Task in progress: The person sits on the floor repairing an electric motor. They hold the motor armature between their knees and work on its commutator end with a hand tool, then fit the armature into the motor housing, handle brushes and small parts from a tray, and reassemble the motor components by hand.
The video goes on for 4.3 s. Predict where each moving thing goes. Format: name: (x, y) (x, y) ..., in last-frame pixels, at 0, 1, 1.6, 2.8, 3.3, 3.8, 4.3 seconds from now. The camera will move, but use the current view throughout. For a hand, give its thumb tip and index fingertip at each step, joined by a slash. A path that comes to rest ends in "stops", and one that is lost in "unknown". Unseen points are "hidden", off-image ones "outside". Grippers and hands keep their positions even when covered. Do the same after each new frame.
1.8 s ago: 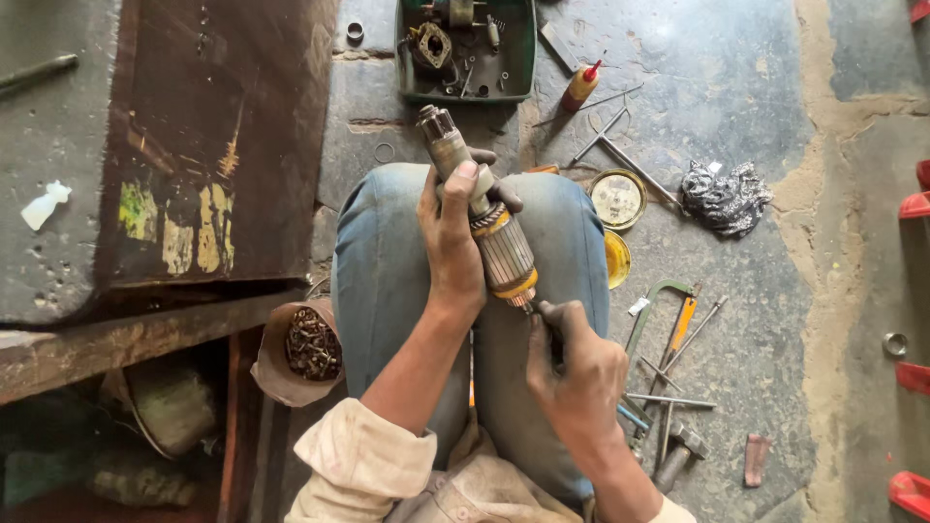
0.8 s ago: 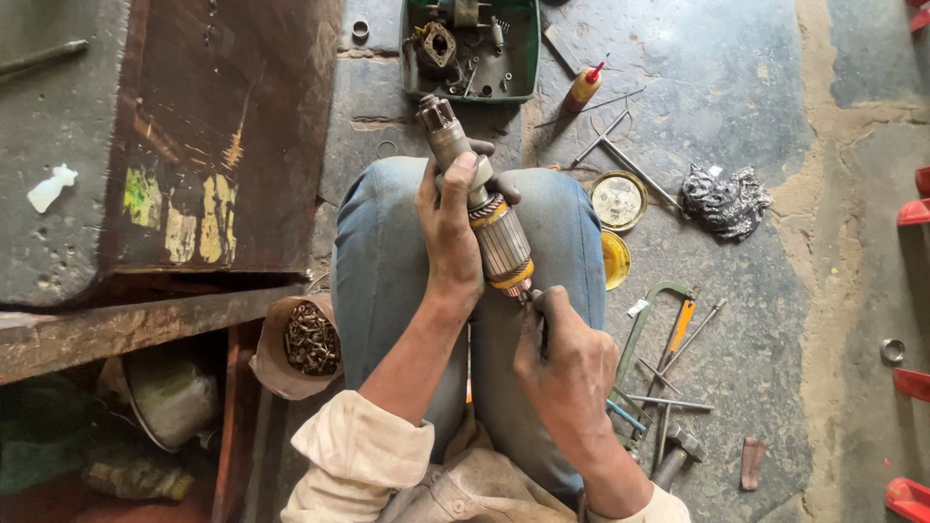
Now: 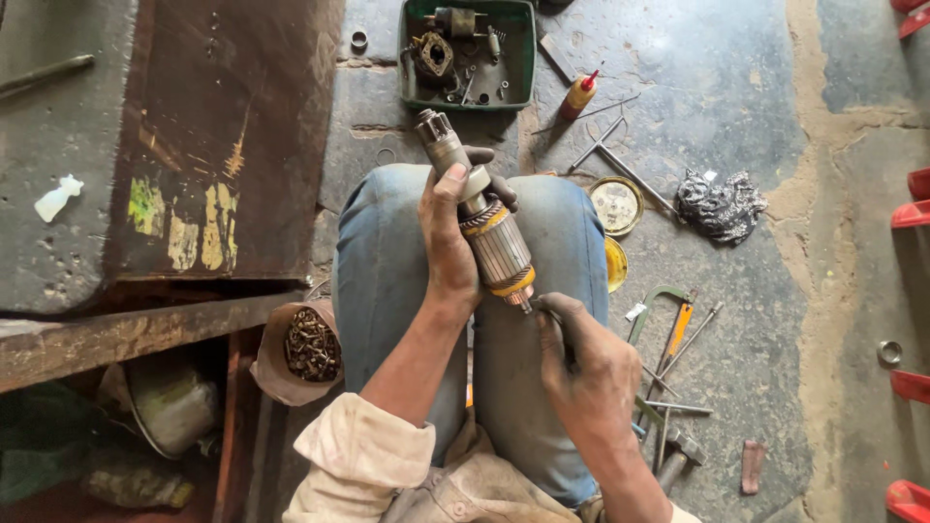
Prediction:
hacksaw blade tool: (561, 328) (556, 333) (531, 323) (539, 328) (548, 329) (550, 330) (541, 320)
right hand: (545, 318)/(550, 300) (534, 317)/(549, 326) (520, 308)/(533, 317) (525, 320)/(539, 320) (531, 313)/(545, 320) (532, 315)/(545, 316) (525, 307)/(533, 307)

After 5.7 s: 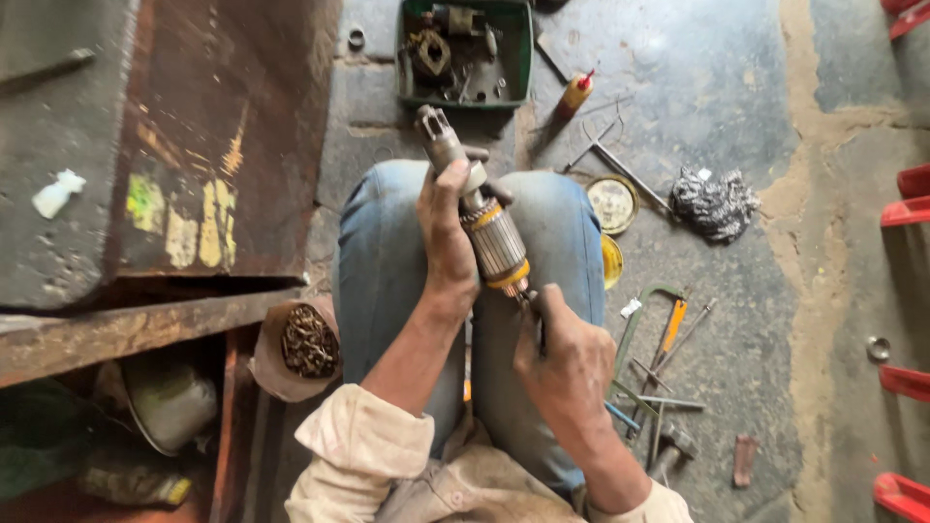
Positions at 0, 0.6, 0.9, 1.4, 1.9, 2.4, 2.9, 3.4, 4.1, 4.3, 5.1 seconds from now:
hacksaw blade tool: (541, 320) (550, 323) (542, 316) (549, 321) (549, 319) (561, 312) (553, 313) (551, 315) stops
right hand: (531, 311)/(539, 309) (533, 311)/(544, 313) (531, 306)/(539, 306) (533, 306)/(543, 307) (536, 309)/(545, 307) (539, 299)/(556, 289) (535, 301)/(553, 311) (537, 308)/(551, 315) stops

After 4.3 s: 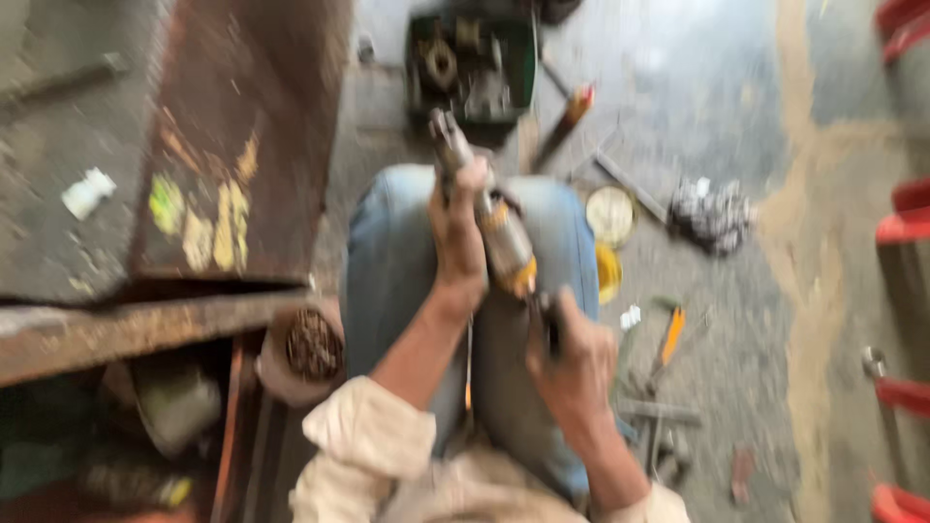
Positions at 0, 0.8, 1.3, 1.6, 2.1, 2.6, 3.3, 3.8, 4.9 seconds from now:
motor armature with pinion gear: (491, 215) (490, 216) (491, 218) (493, 218) (491, 218) (488, 218) (28, 103) outside (704, 394)
hacksaw blade tool: (549, 320) (547, 321) (545, 325) (543, 327) (553, 323) (551, 322) (684, 263) (673, 364) hidden
left hand: (474, 161)/(482, 162) (474, 168)/(481, 162) (478, 170)/(486, 163) (480, 170)/(489, 163) (475, 168)/(485, 161) (474, 170)/(482, 164) (35, 51)/outside outside (717, 458)/(703, 348)
right hand: (535, 308)/(550, 314) (535, 310)/(548, 317) (535, 314)/(548, 319) (535, 317)/(549, 324) (542, 314)/(554, 325) (536, 310)/(550, 319) (738, 201)/(741, 179) (695, 305)/(703, 317) (674, 420)/(668, 357)

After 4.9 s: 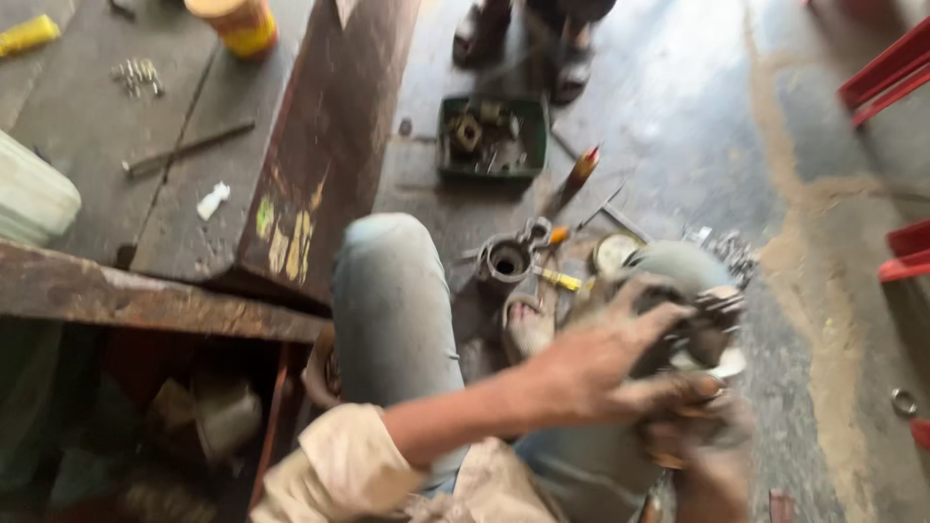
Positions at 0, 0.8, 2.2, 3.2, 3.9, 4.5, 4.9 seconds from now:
cast metal motor end housing: (509, 259) (509, 259) (509, 259) (509, 259) (508, 260) (499, 224) (503, 240)
black brush holder end cap: (465, 134) (465, 134) (451, 214) (454, 233) stops
green plastic parts tray: (493, 138) (493, 138) (493, 138) (490, 159) stops
left hand: (711, 391)/(695, 313) (506, 353)/(488, 326) (516, 345)/(510, 328) (510, 343)/(510, 327) (503, 315)/(489, 297) (498, 308)/(479, 298) (498, 310)/(480, 296)
right hand: (684, 401)/(676, 350) (678, 360)/(693, 369) (469, 238)/(439, 201) (486, 225)/(489, 187) (532, 243)/(529, 241) (535, 226)/(532, 207) (534, 237)/(534, 227)

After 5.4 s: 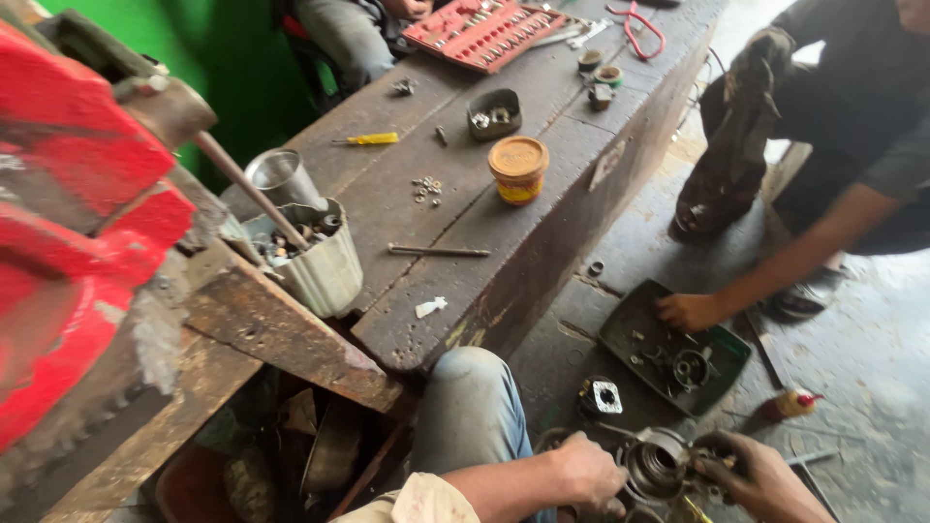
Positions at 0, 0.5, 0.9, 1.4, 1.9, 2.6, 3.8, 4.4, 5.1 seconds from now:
cast metal motor end housing: (658, 463) (657, 472) (650, 474) (651, 471) (650, 471) (651, 474) (656, 471) (730, 402) (655, 346)
left hand: (621, 515)/(607, 484) (619, 514)/(606, 482) (610, 502)/(605, 483) (610, 496)/(604, 484) (609, 489)/(605, 481) (618, 515)/(608, 484) outside/(611, 491) outside/(609, 514) outside/(637, 484)
right hand: (696, 463)/(702, 448) (686, 467)/(686, 453) (683, 477)/(676, 455) (691, 479)/(678, 453) (693, 480)/(682, 453) (696, 484)/(692, 455) (717, 489)/(707, 461) (744, 399)/(762, 384) (662, 338)/(668, 326)

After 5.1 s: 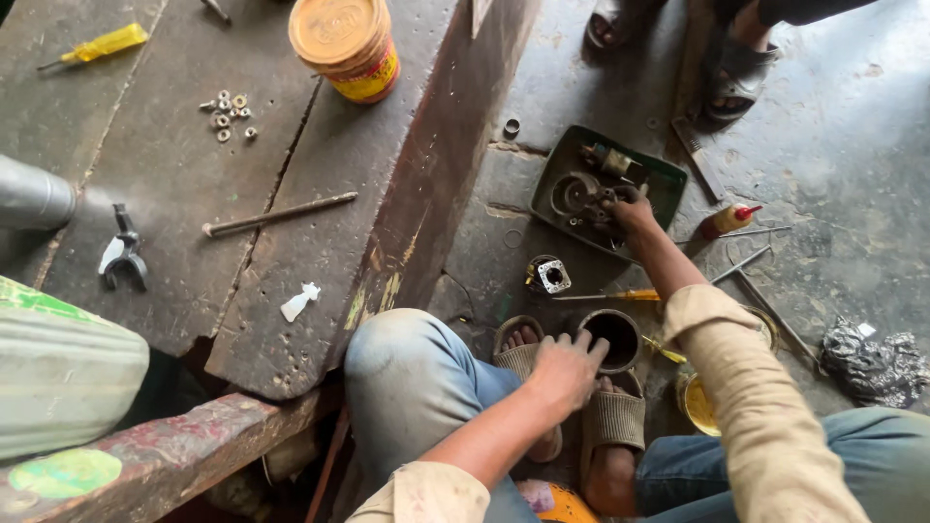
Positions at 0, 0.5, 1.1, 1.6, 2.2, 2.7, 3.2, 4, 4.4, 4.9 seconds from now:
black brush holder end cap: (549, 276) (544, 262) (537, 285) (550, 280) (540, 284) (540, 284) (539, 285) (577, 249) (647, 201) (636, 223)
left hand: (596, 388)/(599, 348) (602, 398)/(608, 374) (612, 394)/(611, 378) (612, 395)/(610, 376) (589, 412)/(591, 395) (591, 403)/(591, 396) (593, 402)/(594, 397) (600, 413)/(606, 385) (599, 418)/(606, 382) (595, 431)/(606, 382)
right hand: (597, 194)/(602, 177) (527, 261)/(544, 224) (539, 300)/(510, 255) (535, 308)/(538, 242) (529, 301)/(523, 242) (536, 299)/(523, 243) (538, 302)/(523, 244) (568, 274)/(578, 218) (625, 221)/(650, 172) (623, 239)/(646, 189)

